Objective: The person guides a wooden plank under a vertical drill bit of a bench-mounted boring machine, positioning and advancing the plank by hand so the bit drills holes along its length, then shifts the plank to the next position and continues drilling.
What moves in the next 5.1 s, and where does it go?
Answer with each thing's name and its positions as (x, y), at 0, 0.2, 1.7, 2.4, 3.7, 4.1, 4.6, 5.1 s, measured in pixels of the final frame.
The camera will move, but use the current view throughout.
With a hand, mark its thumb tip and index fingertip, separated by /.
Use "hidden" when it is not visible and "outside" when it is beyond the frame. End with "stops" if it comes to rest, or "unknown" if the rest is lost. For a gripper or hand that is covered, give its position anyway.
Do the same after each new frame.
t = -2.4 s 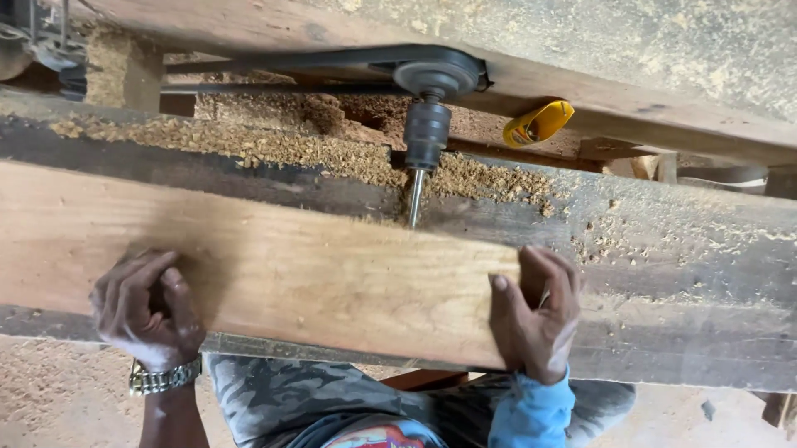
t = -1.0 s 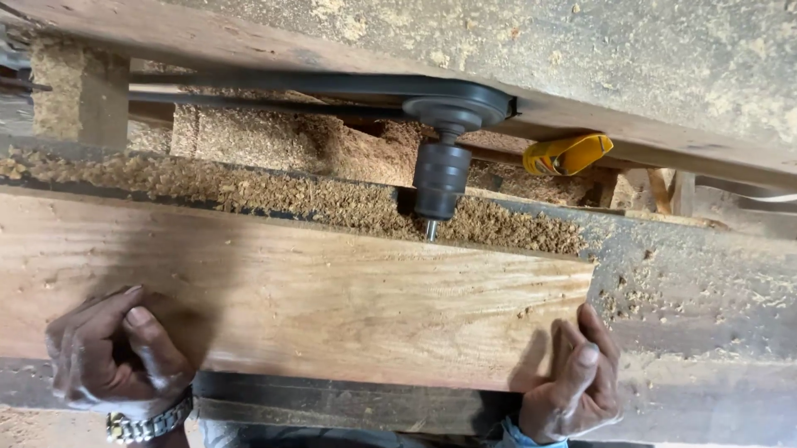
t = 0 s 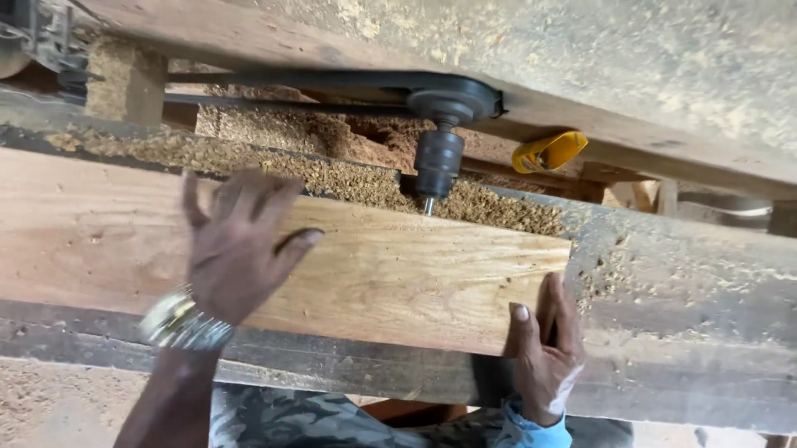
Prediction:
long light wooden plank: (276, 261) (276, 273) (312, 263) (273, 257) (223, 299) (269, 297) (285, 308) (305, 297)
left hand: (316, 234)/(287, 183) (319, 245)/(290, 198) (203, 293)/(209, 289) (209, 268)/(210, 274) (300, 277)/(274, 213) (322, 305)/(296, 228) (315, 359)/(354, 312) (325, 352)/(353, 316)
right hand: (522, 310)/(558, 279) (516, 328)/(550, 301) (563, 292)/(547, 289) (559, 289)/(554, 278) (497, 300)/(529, 279) (507, 315)/(536, 290) (490, 317)/(508, 292) (478, 320)/(506, 295)

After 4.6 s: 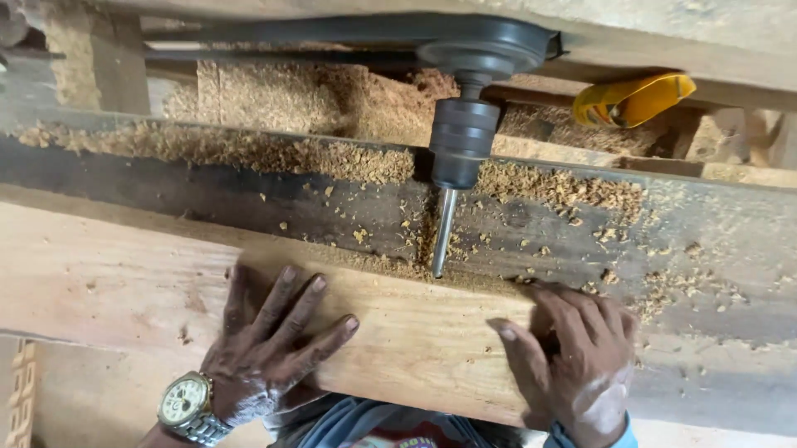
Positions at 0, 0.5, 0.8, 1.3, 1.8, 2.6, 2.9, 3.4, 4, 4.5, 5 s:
long light wooden plank: (274, 317) (293, 307) (281, 307) (291, 299) (299, 292) (298, 298) (299, 294) (303, 286) (307, 281) (310, 281) (303, 283)
left hand: (318, 358)/(351, 317) (324, 355)/(349, 322) (331, 350)/(354, 314) (332, 345)/(354, 314) (338, 369)/(354, 316) (340, 379)/(350, 310) (328, 358)/(350, 310) (329, 343)/(355, 297) (337, 379)/(358, 289) (339, 372)/(356, 282) (348, 364)/(356, 276)
right hand: (510, 327)/(538, 296) (495, 331)/(535, 300) (495, 333)/(540, 300) (499, 322)/(541, 289) (495, 312)/(539, 282) (497, 312)/(542, 276) (499, 307)/(544, 272) (502, 291)/(542, 254) (514, 272)/(548, 242) (517, 342)/(586, 305) (603, 331)/(590, 314)

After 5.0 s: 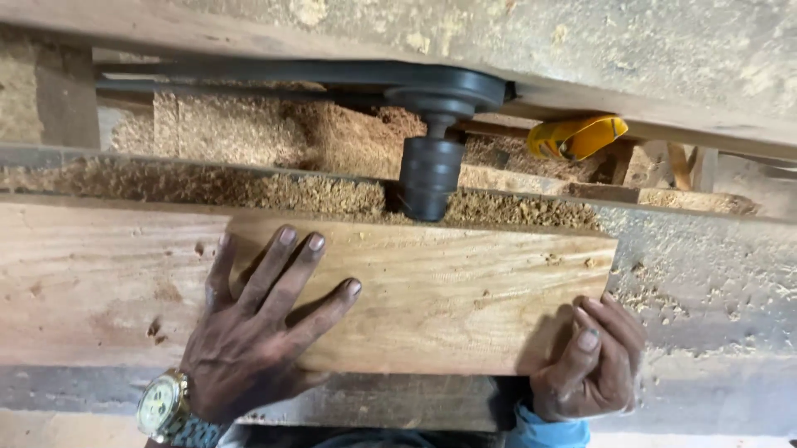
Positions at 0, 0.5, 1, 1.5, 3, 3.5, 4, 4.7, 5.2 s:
long light wooden plank: (296, 296) (275, 300) (267, 328) (290, 326) (300, 306) (291, 319) (304, 324) (304, 329) (306, 330)
left hand: (342, 379)/(355, 287) (337, 388)/(354, 294) (306, 407)/(337, 334) (304, 405)/(334, 339) (313, 359)/(335, 334) (320, 377)/(329, 341) (315, 392)/(331, 349) (310, 392)/(327, 346) (307, 404)/(323, 346)
right hand: (591, 329)/(575, 315) (579, 272)/(610, 236) (526, 313)/(544, 290) (537, 317)/(551, 299) (545, 300)/(552, 293) (533, 320)/(539, 311) (532, 322)/(540, 312) (532, 317)/(540, 303) (533, 316)/(540, 303)

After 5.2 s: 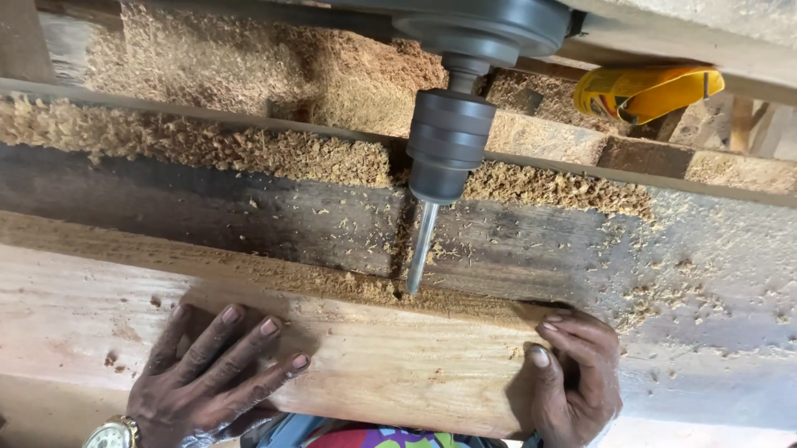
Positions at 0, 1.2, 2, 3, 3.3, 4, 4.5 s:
long light wooden plank: (280, 336) (263, 326) (282, 327) stops
left hand: (282, 405)/(299, 353) (288, 394)/(306, 347) (281, 404)/(294, 352) stops
right hand: (536, 342)/(547, 328) (548, 330)/(556, 320) (541, 337)/(545, 332) stops

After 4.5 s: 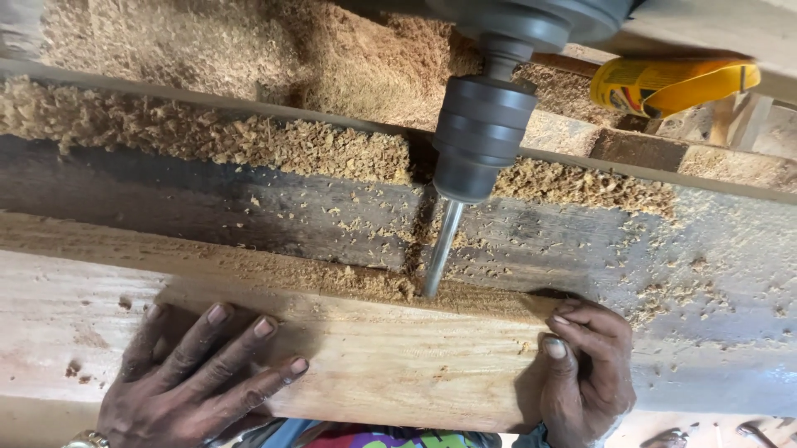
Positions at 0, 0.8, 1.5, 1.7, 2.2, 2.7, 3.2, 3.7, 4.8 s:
long light wooden plank: (284, 336) (258, 347) (263, 331) (266, 328) (262, 329) (263, 331) (265, 324) (262, 323) (112, 367)
left hand: (274, 417)/(293, 362) (275, 393)/(307, 354) (267, 395)/(303, 353) (267, 391)/(303, 352) (264, 395)/(301, 353) (270, 408)/(301, 354) (273, 404)/(302, 350) (278, 403)/(301, 348) (284, 426)/(279, 370)
right hand: (553, 335)/(558, 324) (508, 426)/(534, 398) (520, 389)/(519, 369) (524, 390)/(524, 368) (528, 389)/(531, 367) (533, 390)/(536, 367) (540, 387)/(542, 364) (543, 384)/(547, 359) (520, 356)/(557, 324)

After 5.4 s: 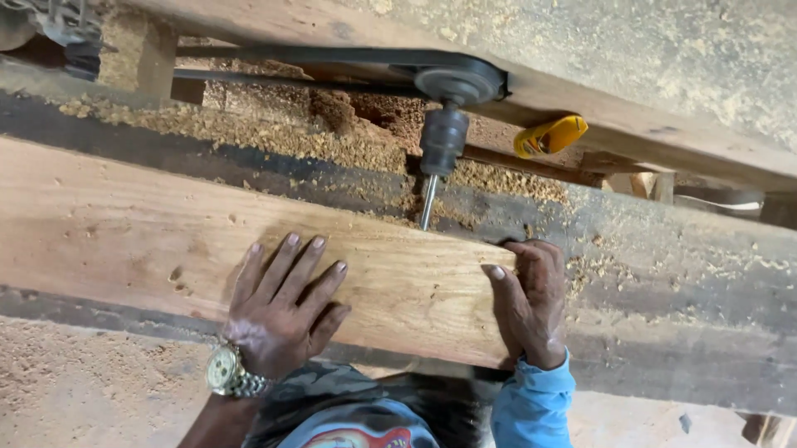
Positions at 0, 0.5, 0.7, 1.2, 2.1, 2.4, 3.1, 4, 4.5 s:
long light wooden plank: (264, 261) (312, 274) (321, 268) (330, 280) (325, 274) (329, 274) (307, 243) (297, 268) (319, 254)
left hand: (349, 316)/(340, 267) (326, 296)/(326, 271) (328, 293)/(327, 271) (326, 287)/(327, 273) (329, 280)/(331, 261) (328, 279)/(333, 263) (330, 268)/(334, 244) (336, 295)/(336, 262) (329, 276)/(330, 249)
right hand: (492, 266)/(507, 249) (525, 310)/(534, 304) (537, 339)/(536, 312) (531, 339)/(529, 331) (543, 329)/(540, 319) (550, 325)/(543, 316) (527, 280)/(550, 259) (501, 275)/(512, 252) (546, 311)/(532, 290)

